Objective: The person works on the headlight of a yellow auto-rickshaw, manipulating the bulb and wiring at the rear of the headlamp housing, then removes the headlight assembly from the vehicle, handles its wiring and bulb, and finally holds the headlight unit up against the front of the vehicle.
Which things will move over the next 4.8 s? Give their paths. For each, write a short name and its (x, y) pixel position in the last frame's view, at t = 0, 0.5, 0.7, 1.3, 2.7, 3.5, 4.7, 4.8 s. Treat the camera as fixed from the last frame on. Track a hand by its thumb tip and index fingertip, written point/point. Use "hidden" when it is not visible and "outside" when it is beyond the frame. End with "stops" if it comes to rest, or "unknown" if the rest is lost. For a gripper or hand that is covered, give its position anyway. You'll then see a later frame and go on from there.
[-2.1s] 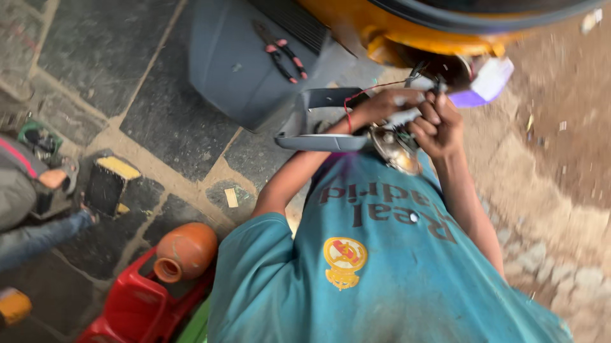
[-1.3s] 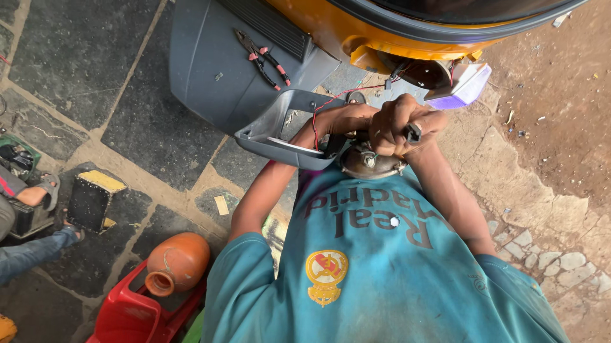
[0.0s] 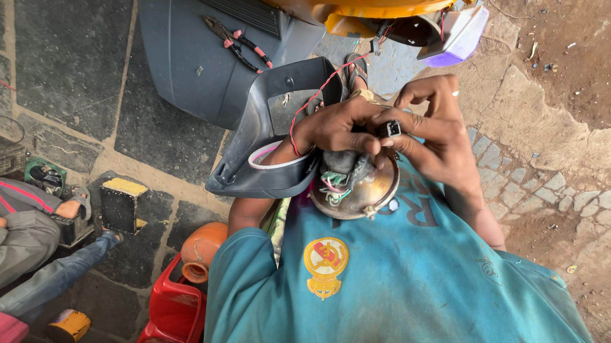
round metal headlamp with wiring: (354, 181) (353, 174) (351, 173) (353, 172) (352, 181) (369, 127) (361, 123) (361, 122)
gray plastic headlight bezel: (275, 135) (266, 139) (264, 141) (265, 149) (272, 149) (281, 126) (276, 119) (272, 122)
left hand: (375, 151)/(391, 143) (380, 137)/(394, 125) (380, 134)/(393, 119) (381, 132)/(394, 112) (364, 175)/(386, 153) (387, 87)/(385, 83) (366, 51)/(364, 53) (367, 55)/(363, 60)
right hand: (384, 146)/(384, 120) (400, 125)/(397, 109) (396, 118)/(397, 108) (397, 110)/(403, 105) (398, 232)/(396, 215) (411, 52)/(402, 53) (365, 75)/(370, 86) (366, 75)/(377, 87)

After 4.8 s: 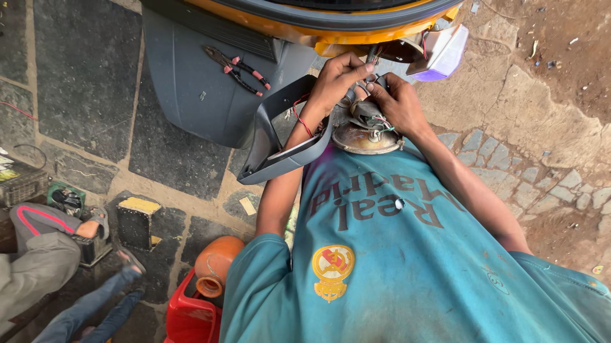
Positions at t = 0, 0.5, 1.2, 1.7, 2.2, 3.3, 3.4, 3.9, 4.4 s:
left hand: (368, 68)/(365, 73) (375, 73)/(367, 75) (372, 71)/(366, 74) (374, 67)/(363, 75) (375, 70)/(362, 80) (367, 70)/(361, 88) (366, 71)/(360, 88) (374, 84)/(372, 78) (369, 84)/(374, 80)
right hand: (368, 86)/(379, 96) (366, 85)/(375, 94) (374, 89)/(377, 94) (375, 87)/(374, 94) (375, 83)/(364, 93) (370, 89)/(376, 99) (370, 89)/(376, 99) (379, 97)/(375, 81) (385, 83)/(377, 71)

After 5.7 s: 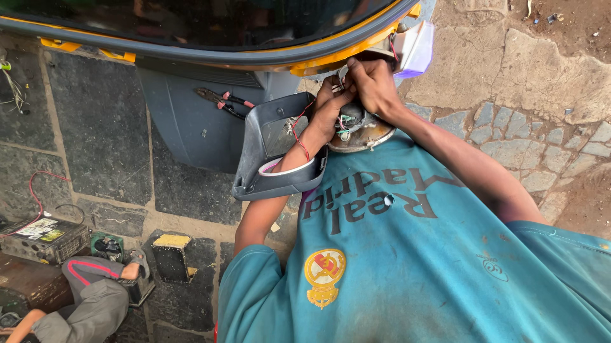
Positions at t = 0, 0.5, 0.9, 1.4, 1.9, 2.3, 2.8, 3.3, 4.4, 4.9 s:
round metal headlamp with wiring: (359, 128) (356, 129) (358, 129) (359, 129) (385, 137) (392, 144) (380, 156) (395, 128) (368, 123) (361, 123)
gray plastic headlight bezel: (280, 149) (277, 147) (276, 150) (277, 151) (287, 160) (303, 147) (301, 138) (310, 124) (280, 139) (265, 137)
left hand: (353, 89)/(345, 79) (349, 90)/(347, 86) (356, 94)/(350, 89) (341, 88)/(349, 93) (344, 85)/(334, 76) (356, 77)/(346, 64) (355, 62)/(349, 69) (352, 43)/(350, 30) (340, 85)/(339, 82) (319, 79)/(322, 83)
right hand: (351, 61)/(350, 85) (344, 65)/(346, 81) (372, 139)/(359, 91) (371, 152)/(364, 98) (414, 139)/(398, 86) (425, 143)/(398, 96) (402, 157)/(383, 101) (422, 120)/(387, 79) (385, 132)/(378, 85) (381, 132)/(373, 86)

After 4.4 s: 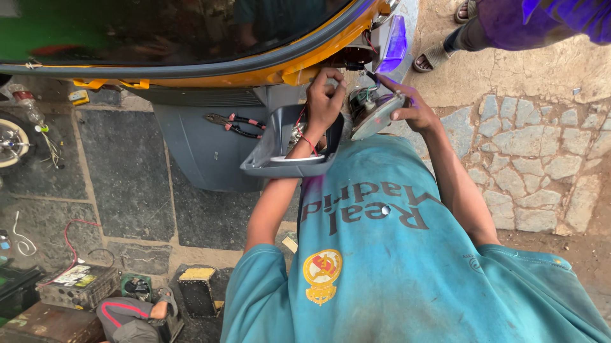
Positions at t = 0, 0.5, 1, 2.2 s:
round metal headlamp with wiring: (375, 114) (368, 116) (364, 119) (340, 104)
gray plastic headlight bezel: (292, 143) (277, 144) (281, 151) (287, 144)
left hand: (342, 83)/(341, 80) (321, 82)/(325, 87) (311, 77)/(317, 73) (304, 68)/(338, 65)
right hand: (393, 119)/(379, 78) (389, 119)/(375, 80) (377, 126)/(375, 83) (334, 111)/(361, 76)

